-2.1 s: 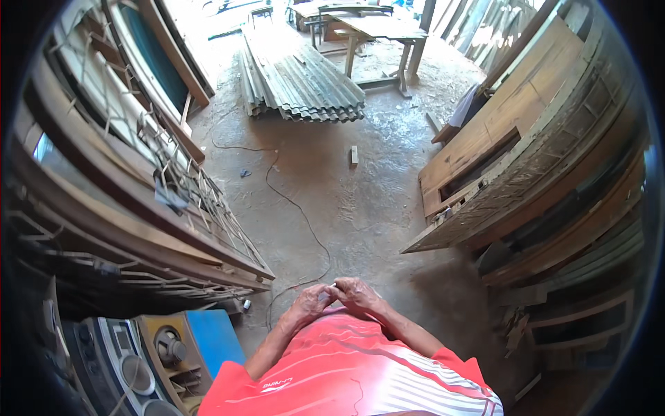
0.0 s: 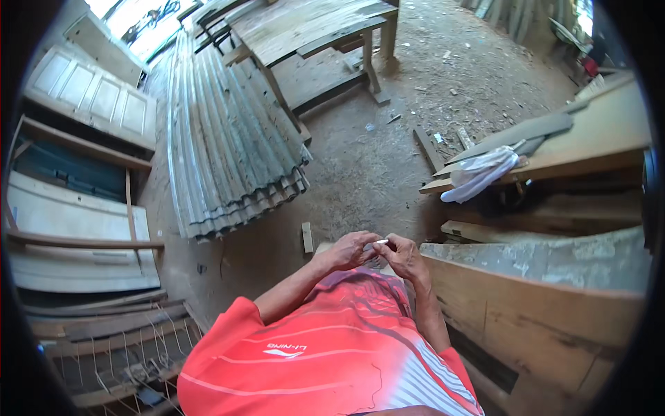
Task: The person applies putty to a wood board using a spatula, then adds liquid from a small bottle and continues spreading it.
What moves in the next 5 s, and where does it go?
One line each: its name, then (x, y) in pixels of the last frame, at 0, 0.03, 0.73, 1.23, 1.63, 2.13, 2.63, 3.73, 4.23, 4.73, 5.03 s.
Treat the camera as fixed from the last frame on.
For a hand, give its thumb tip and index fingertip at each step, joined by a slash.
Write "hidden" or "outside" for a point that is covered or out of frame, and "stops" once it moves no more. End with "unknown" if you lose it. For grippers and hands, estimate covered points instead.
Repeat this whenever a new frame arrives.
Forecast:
small white glue bottle: (376, 244) (377, 242) (397, 135) (383, 104) (365, 78) (378, 40) (370, 25) stops
left hand: (376, 254)/(376, 243) (380, 250)/(379, 239) (396, 149)/(397, 151) (300, 64)/(292, 60) (289, 68)/(270, 64) (285, 71)/(265, 66) (292, 63)/(280, 58) (359, 25)/(355, 17) stops
right hand: (374, 247)/(381, 250) (377, 242)/(385, 246) (387, 135)/(394, 139) (385, 96)/(395, 104) (367, 73)/(376, 79) (383, 36)/(388, 40) (374, 23)/(378, 26) stops

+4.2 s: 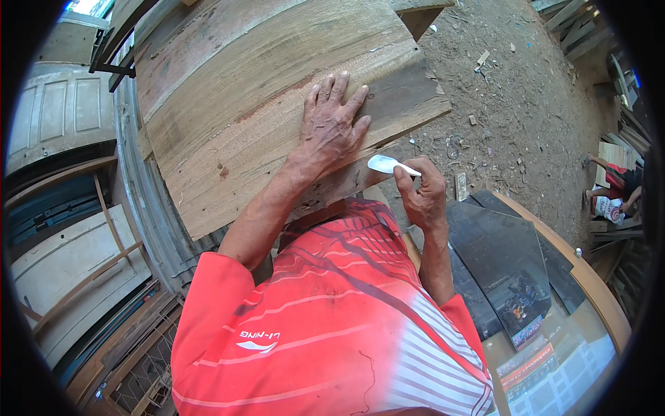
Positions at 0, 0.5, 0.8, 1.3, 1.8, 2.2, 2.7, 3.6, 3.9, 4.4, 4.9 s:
small white glue bottle: (388, 165) (386, 158) (386, 156) (386, 155) (405, 162) (467, 156) (430, 115) (479, 77) (543, 75) (557, 44) (537, 2)
left hand: (366, 120)/(364, 90) (365, 121)/(366, 92) (361, 103)/(363, 91) (353, 104)/(363, 88) (355, 114)/(367, 99) (350, 119)/(359, 105) (343, 117)/(338, 107) (478, 85)/(473, 74) (547, 83)/(542, 74) (567, 51)/(558, 44) (547, 7)/(537, 3)
right hand: (397, 169)/(402, 168) (395, 163)/(402, 162) (396, 161)/(403, 160) (396, 161)/(402, 158) (415, 170)/(422, 166) (476, 161)/(478, 160) (438, 122)/(442, 115) (484, 74)/(487, 77) (543, 66)/(547, 79) (557, 36)/(556, 52) outside/(543, 11)

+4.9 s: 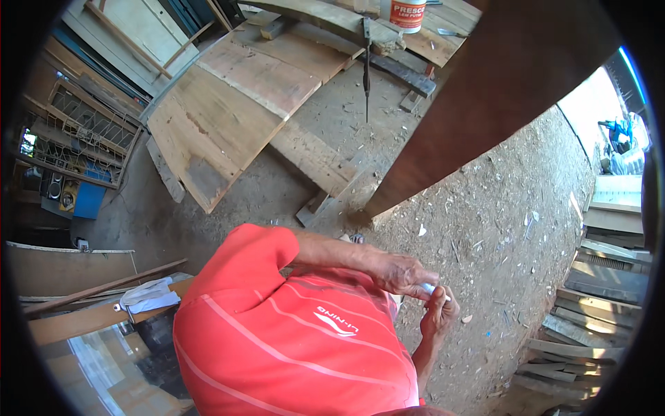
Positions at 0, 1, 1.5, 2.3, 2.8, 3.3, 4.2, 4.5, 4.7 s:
small white glue bottle: (428, 289) (539, 256) (554, 191) (532, 115) (496, 75) (463, 70) (464, 65) (465, 80) (455, 97)
left hand: (424, 303)/(425, 289) (542, 268)/(541, 258) (561, 191)/(555, 202) (533, 111)/(536, 120) (497, 72)/(495, 75) (467, 68)/(465, 72) (460, 59)/(456, 63) (460, 75)/(455, 79) (449, 92)/(443, 96)
right hand: (442, 290)/(431, 305) (544, 249)/(535, 266) (561, 191)/(562, 197) (564, 99)/(563, 103) (509, 85)/(508, 86) (488, 77)/(484, 80) (461, 43)/(449, 32) (459, 41)/(450, 37) (459, 42)/(448, 42)

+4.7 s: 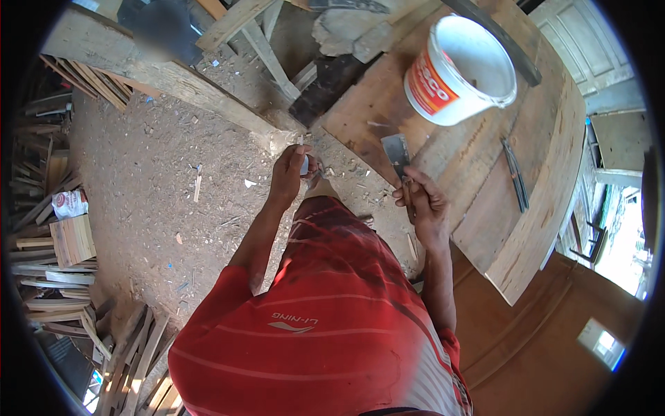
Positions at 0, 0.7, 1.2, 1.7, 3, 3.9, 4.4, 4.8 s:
small white glue bottle: (303, 164) (261, 94) (242, 65) hidden hidden hidden hidden (231, 64)
putty knife with wooden handle: (401, 166) (355, 96) (278, 57) (230, 23) (211, 45) (206, 39) (203, 42) (206, 23)
left hand: (300, 148)/(310, 150) (259, 85)/(268, 90) (234, 56)/(242, 58) (225, 55)/(234, 56) (221, 56)/(232, 56) (224, 58)/(231, 63) (229, 55)/(230, 59) (221, 53)/(228, 58)
right hand: (410, 188)/(408, 165) (357, 107)/(358, 102) (281, 61)/(285, 54) (227, 30)/(229, 28) (220, 53)/(219, 48) (216, 50)/(216, 47) (217, 52)/(218, 48) (218, 39)/(221, 40)

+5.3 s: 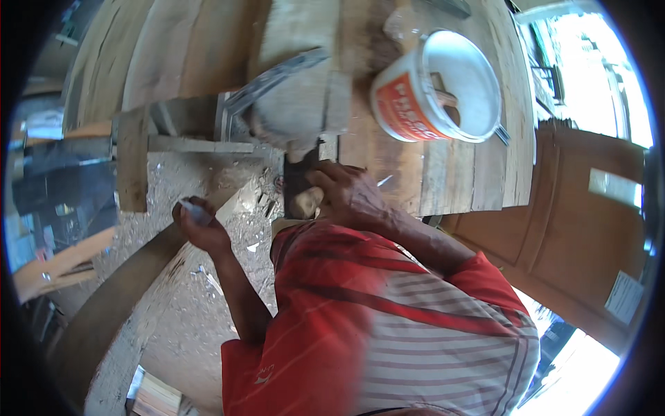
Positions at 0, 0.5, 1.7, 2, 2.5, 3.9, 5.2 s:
small white glue bottle: (196, 212) (277, 200) (356, 211) (358, 210) (375, 208) (377, 216) (391, 222)
putty knife with wooden handle: (308, 200) (410, 159) (428, 170) stops
thin translucent nozzle tip: (384, 181) (384, 181) (389, 188) (398, 180) (401, 174) (402, 172) (410, 187)
left hand: (178, 210)/(181, 200) (263, 191)/(263, 182) (351, 203)/(349, 194) (354, 200)/(352, 191) (380, 203)/(378, 196) (388, 206)/(385, 201) (389, 211)/(383, 206)
right hand: (321, 196)/(315, 179) (426, 170)/(429, 160) (394, 187)/(387, 181) (399, 186)/(392, 176) (400, 188)/(400, 177) (405, 182)/(405, 183) (402, 202)/(406, 204)

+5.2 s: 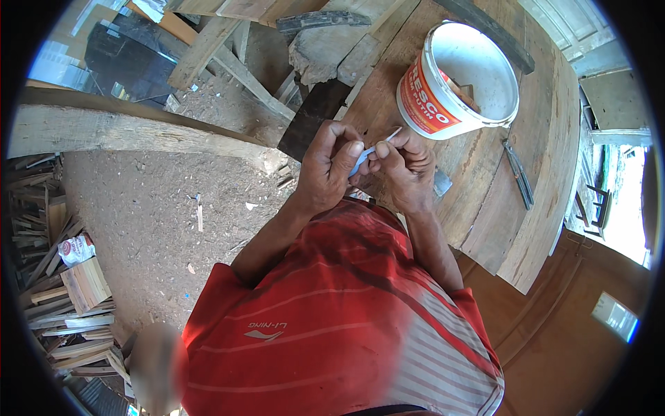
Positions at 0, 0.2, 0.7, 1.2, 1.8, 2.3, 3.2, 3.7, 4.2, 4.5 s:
small white glue bottle: (359, 160) (365, 155) (304, 145) (289, 164) (261, 160) (278, 161) (272, 173) (251, 182) (189, 214) (147, 234)
thin translucent nozzle tip: (392, 136) (396, 135) (315, 110) (290, 144) (264, 143) (279, 138) hidden hidden hidden hidden
left hand: (359, 142)/(357, 142) (364, 143)/(358, 138) (313, 155)/(312, 127) (294, 168)/(303, 148) (266, 160)/(273, 142) (286, 164)/(282, 141) (280, 176)/(280, 157) (258, 185)/(257, 165) (190, 217)/(190, 201) (148, 236)/(148, 224)
right hand: (378, 148)/(382, 151) (381, 146)/(384, 149) (469, 64)/(465, 56) (455, 95)/(450, 92) (465, 90)/(461, 92) (469, 79)/(468, 76) (455, 86)/(453, 74) (481, 81)/(477, 66) (350, 88)/(347, 69) (193, 170)/(199, 168)

